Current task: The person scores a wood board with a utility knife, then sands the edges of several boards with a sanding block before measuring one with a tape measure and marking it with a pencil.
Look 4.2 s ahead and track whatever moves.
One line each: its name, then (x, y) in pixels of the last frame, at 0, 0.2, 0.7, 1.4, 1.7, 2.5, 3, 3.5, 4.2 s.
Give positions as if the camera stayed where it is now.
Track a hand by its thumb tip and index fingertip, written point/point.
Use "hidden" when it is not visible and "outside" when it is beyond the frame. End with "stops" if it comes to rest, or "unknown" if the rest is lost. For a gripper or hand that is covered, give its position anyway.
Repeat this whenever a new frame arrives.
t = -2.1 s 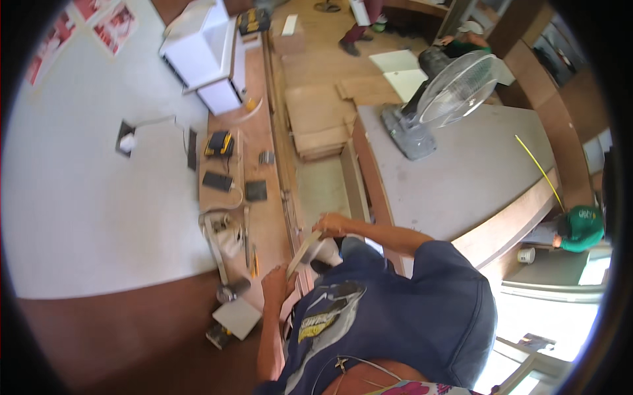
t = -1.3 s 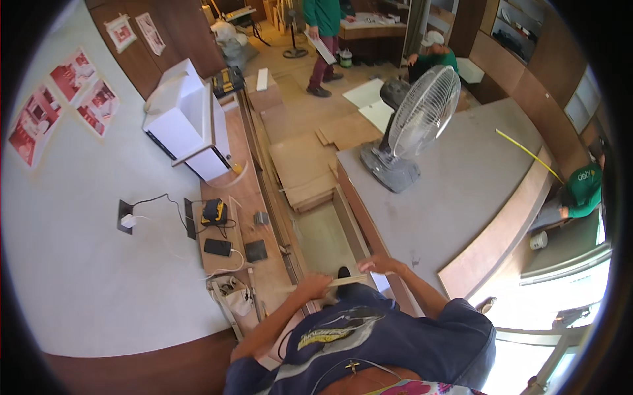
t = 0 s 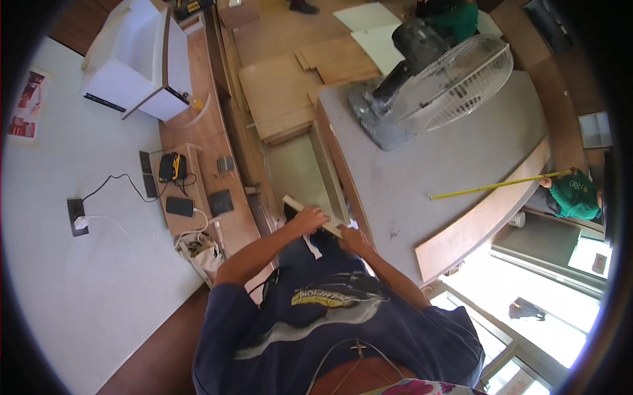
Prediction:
short grey laminated board: (313, 218) (314, 219) (327, 226) (331, 246) (336, 246) (337, 262) (353, 261) (342, 212) (325, 170)
long grey laminated board: (328, 173) (328, 173) (328, 173) (328, 173) (330, 176) (308, 177) (294, 172) (283, 172) (274, 176)
left hand: (319, 225)/(326, 220) (321, 227)/(328, 224) (326, 181)/(322, 174) (340, 169)/(323, 168) (340, 170)/(325, 169) (309, 184)/(302, 184) (295, 184)/(289, 184) (281, 185)/(274, 182) (275, 190)/(266, 188)
right hand: (340, 239)/(337, 229) (335, 239)/(335, 229) (336, 252)/(339, 239) (340, 275)/(345, 267) (342, 275)/(347, 270) (361, 301)/(360, 286) (369, 297)/(373, 289) (358, 239)/(365, 233) (341, 187)/(347, 183)

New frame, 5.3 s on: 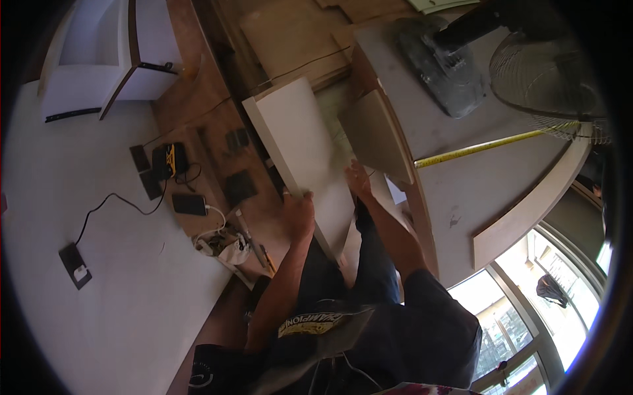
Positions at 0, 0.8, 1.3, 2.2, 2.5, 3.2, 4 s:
long grey laminated board: (303, 158) (255, 224) (246, 270) (246, 110) (289, 117) (324, 215) (294, 253)
left hand: (321, 191)/(309, 183) (286, 279)/(272, 276) (268, 287)/(261, 275) (208, 177)/(216, 164) (230, 118)/(243, 120) (285, 200)/(273, 196) (319, 301)/(310, 287)
right hand: (355, 168)/(363, 160) (307, 189)/(308, 182) (258, 263)/(272, 233) (322, 163)/(322, 144) (326, 153)/(323, 146) (337, 245)/(336, 235) (305, 290)/(302, 275)

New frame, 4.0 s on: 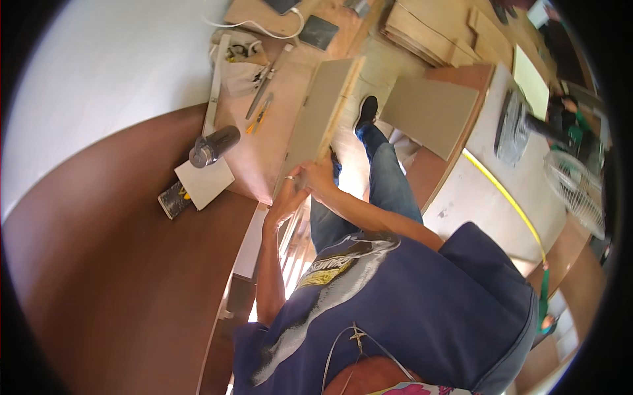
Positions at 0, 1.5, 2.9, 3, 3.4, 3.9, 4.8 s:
long grey laminated board: (321, 118) (322, 126) (360, 152) (351, 160) (310, 171) (286, 163) (291, 151)
left hand: (307, 186)/(301, 166) (299, 199)/(291, 186) (376, 216)/(375, 187) (365, 217)/(360, 186) (324, 213)/(311, 187) (290, 199)/(287, 176) (284, 197)/(280, 177)
right hand: (299, 164)/(304, 148) (310, 169)/(309, 169) (379, 194)/(380, 186) (368, 191)/(368, 184) (325, 172)/(326, 167) (291, 167)/(296, 160) (264, 119)/(267, 122)

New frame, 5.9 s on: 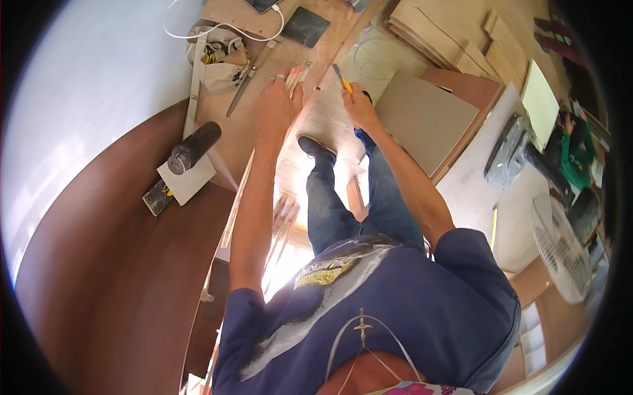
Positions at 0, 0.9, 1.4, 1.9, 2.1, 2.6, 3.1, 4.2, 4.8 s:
yellow utility knife: (344, 83) (325, 77) (331, 80) (335, 74) (334, 76) (338, 78) (320, 73) stops
right hand: (343, 90)/(349, 91) (327, 79)/(328, 74) (329, 77)/(323, 82) (339, 78)/(332, 80) (339, 77)/(333, 81) (338, 78)/(337, 88) (326, 81)/(322, 69) (326, 81)/(319, 69) (328, 82)/(325, 73)

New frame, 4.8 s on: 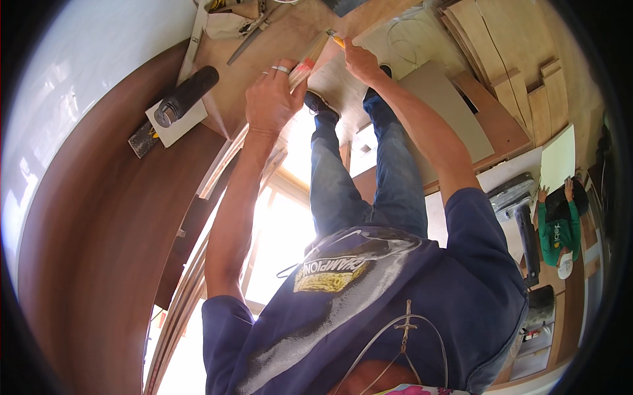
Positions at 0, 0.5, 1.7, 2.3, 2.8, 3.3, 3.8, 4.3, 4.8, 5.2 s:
long grey laminated board: (290, 86) (291, 85) (292, 83) (291, 84) (304, 92) (301, 91) (298, 87) (300, 89) (280, 105) (296, 94)
yellow utility knife: (338, 40) (342, 45) (340, 39) (340, 41) (346, 46) (349, 48) (342, 43) (343, 46) (340, 56) (385, 96)
left hand: (307, 75)/(294, 66) (308, 75)/(294, 67) (309, 74)/(296, 65) (306, 76)/(293, 65) (312, 88)/(306, 72) (313, 84)/(303, 72) (309, 81)/(300, 69) (309, 87)/(302, 74) (300, 89)/(287, 79) (315, 81)/(302, 71)
right hand: (348, 55)/(348, 44) (350, 59)/(351, 48) (344, 50)/(348, 41) (346, 55)/(349, 46) (351, 60)/(353, 51) (356, 60)/(360, 55) (346, 54)/(351, 46) (349, 61)/(351, 50) (348, 72)/(351, 62) (381, 103)/(389, 98)

